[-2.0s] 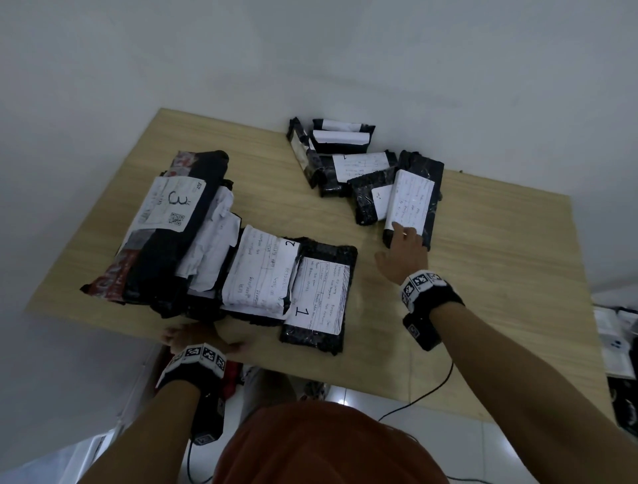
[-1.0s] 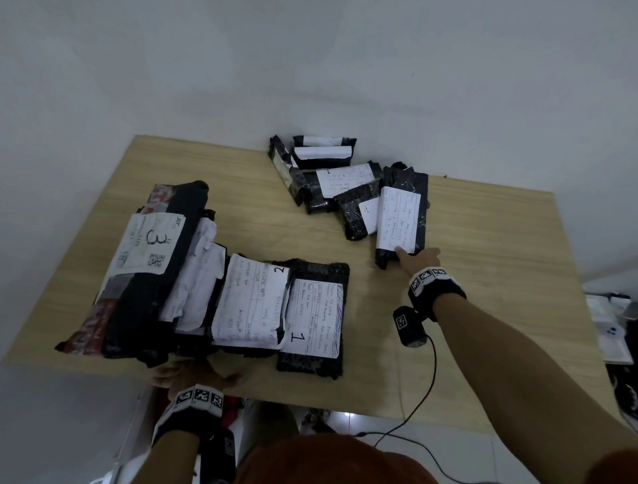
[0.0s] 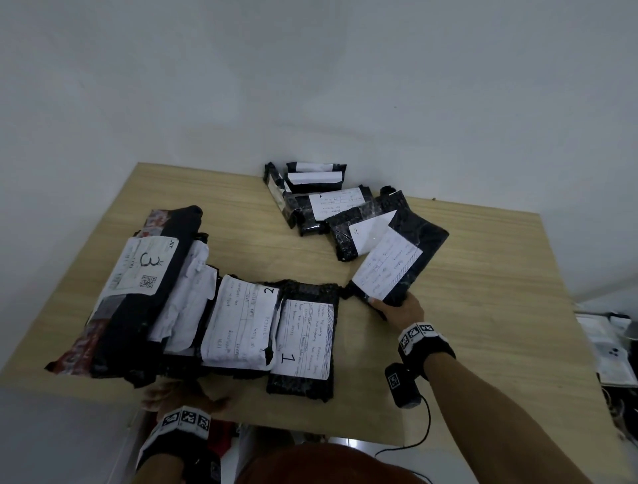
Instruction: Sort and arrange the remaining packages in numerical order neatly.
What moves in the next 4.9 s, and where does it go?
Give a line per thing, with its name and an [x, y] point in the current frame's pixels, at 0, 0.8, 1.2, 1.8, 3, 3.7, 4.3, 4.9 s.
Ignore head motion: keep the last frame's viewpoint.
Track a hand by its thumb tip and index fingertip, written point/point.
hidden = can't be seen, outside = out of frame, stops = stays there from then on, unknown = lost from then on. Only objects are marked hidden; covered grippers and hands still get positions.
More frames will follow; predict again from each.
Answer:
flat black package with white label marked 1: [395, 259] [384, 253] [397, 241] [410, 253] [300, 309] [324, 290] stops
glossy taped black package marked 1: [366, 225] [366, 225] [366, 225] [366, 225] [366, 225] [366, 225] [366, 225] [419, 192]
left hand: [229, 379]/[179, 369] [239, 374]/[169, 379] [250, 345]/[187, 336] [254, 343]/[187, 328] [230, 383]/[157, 380] [219, 376]/[144, 383] [251, 358]/[181, 356] [275, 353]/[226, 333]
right hand: [371, 298]/[391, 294] [402, 283]/[427, 265] [409, 277]/[433, 269] [398, 276]/[430, 283] [322, 315]/[323, 313] [315, 280]/[315, 268] [354, 231]/[359, 244] [413, 219]/[436, 210]

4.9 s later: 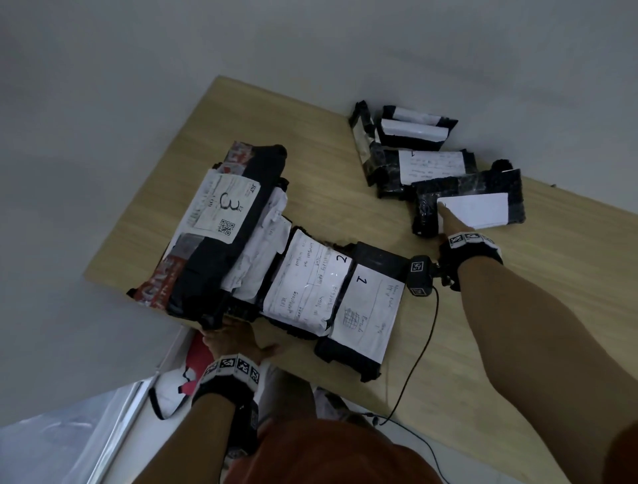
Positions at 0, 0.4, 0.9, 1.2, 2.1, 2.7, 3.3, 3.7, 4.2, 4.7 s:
glossy taped black package marked 1: [468, 204] [561, 222] [600, 246] [592, 228] [424, 301] [421, 279] [374, 271] [350, 235] [321, 265] [347, 304]
left hand: [283, 346]/[235, 320] [304, 340]/[266, 306] [311, 342]/[278, 307] [303, 348]/[265, 318] [281, 321]/[223, 280] [275, 310]/[209, 292] [250, 324]/[191, 315] [243, 326]/[187, 323] [248, 333]/[194, 325] [243, 348]/[181, 328]
right hand: [443, 220]/[468, 212] [509, 209]/[506, 226] [544, 244]/[536, 253] [551, 207]/[534, 226] [424, 275]/[410, 272] [374, 264]/[391, 236] [356, 277]/[378, 281] [361, 245]/[356, 248] [345, 270]/[346, 261] [378, 261]/[378, 255]

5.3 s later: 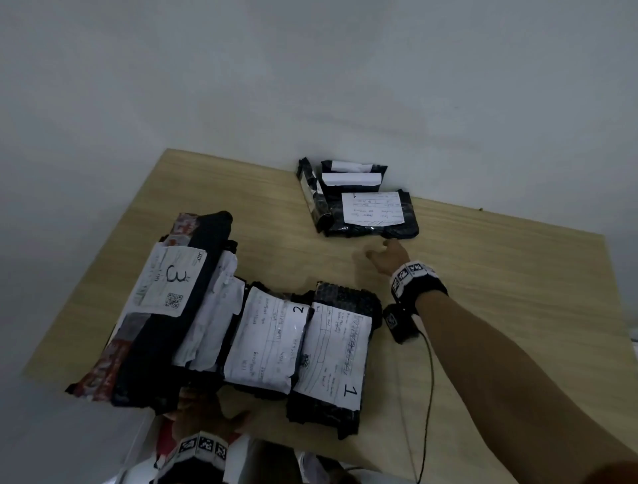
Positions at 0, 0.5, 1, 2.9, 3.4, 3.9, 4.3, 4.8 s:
black package with handwritten label marked 1: [371, 213] [400, 188] [405, 191] [319, 410] stops
small black package with scribbled label: [312, 195] [312, 195] [312, 195] [312, 195] [312, 195] [285, 172] [266, 208] [284, 227]
small package with large white label marked 1: [351, 182] [351, 182] [351, 182] [351, 182] [351, 182] [351, 182] [351, 182] [325, 218]
small black package with barcode label: [354, 168] [354, 168] [354, 168] [354, 168] [354, 168] [354, 168] [354, 168] [337, 200]
left hand: [252, 409]/[208, 400] [248, 390]/[196, 362] [251, 387]/[196, 367] [187, 214]/[183, 224] [289, 204]/[283, 214] [285, 272]/[276, 274] [270, 263]/[247, 259] [293, 265]/[256, 244]
right hand: [366, 254]/[382, 246] [402, 189]/[399, 194] [417, 192]/[411, 192] [372, 339]/[374, 309] [382, 351]/[392, 322] [387, 328]/[392, 319] [349, 257]/[353, 235] [346, 234]/[360, 200]

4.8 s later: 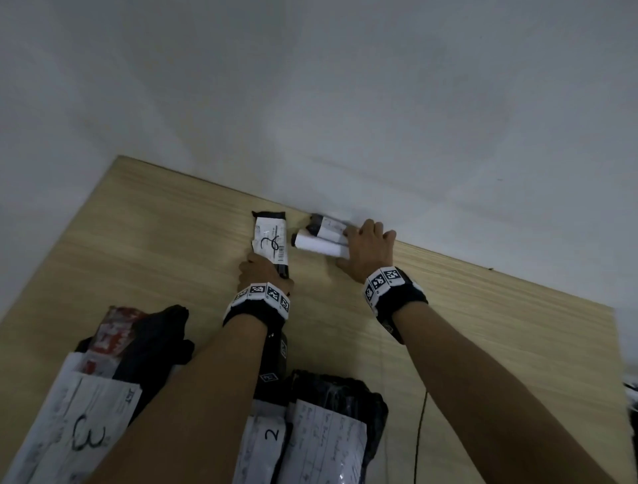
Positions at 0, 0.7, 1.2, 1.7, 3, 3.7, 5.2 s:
small black package with scribbled label: [270, 245] [261, 260] [291, 269] [287, 287] [272, 342] [234, 332] [234, 332]
small package with large white label marked 1: [322, 245] [319, 339] [339, 301] [385, 268] [402, 323] [302, 315] [287, 295]
small black package with barcode label: [334, 230] [339, 322] [352, 324] [393, 300] [428, 326] [386, 313] [392, 294]
left hand: [289, 286]/[257, 265] [270, 294]/[233, 273] [295, 298]/[270, 288] [290, 319]/[264, 302] [286, 348]/[259, 331] [291, 316]/[294, 317] [291, 292]/[286, 290]
right hand: [338, 259]/[351, 230] [332, 350]/[353, 309] [348, 341]/[368, 312] [386, 306]/[404, 301] [420, 333]/[425, 337] [383, 318]/[380, 312] [404, 298]/[402, 294]

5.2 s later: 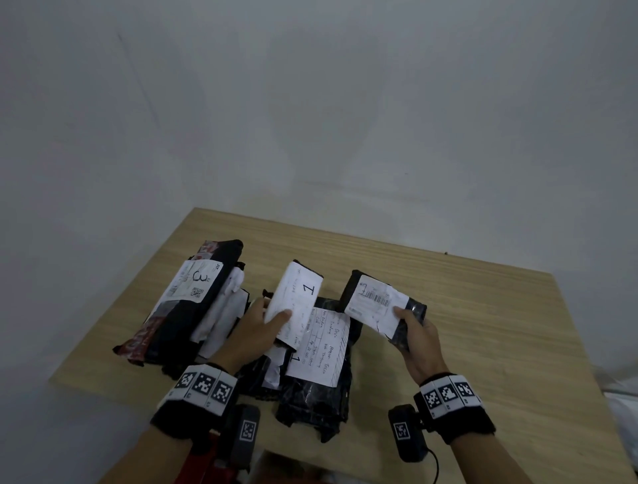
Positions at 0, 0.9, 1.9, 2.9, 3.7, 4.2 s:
small package with large white label marked 1: [293, 303] [304, 360] stops
small black package with barcode label: [382, 307] [344, 342] [378, 394] [376, 398] [297, 316] [306, 355]
left hand: [288, 308]/[282, 307] [292, 324]/[291, 333] [287, 211]/[296, 273] [328, 370]/[310, 382] [309, 327]/[317, 337] [303, 347]/[297, 346]
right hand: [393, 311]/[391, 307] [344, 314]/[346, 310] [403, 226]/[389, 283] [369, 411]/[403, 399] [294, 354]/[298, 321] [327, 359]/[330, 345]

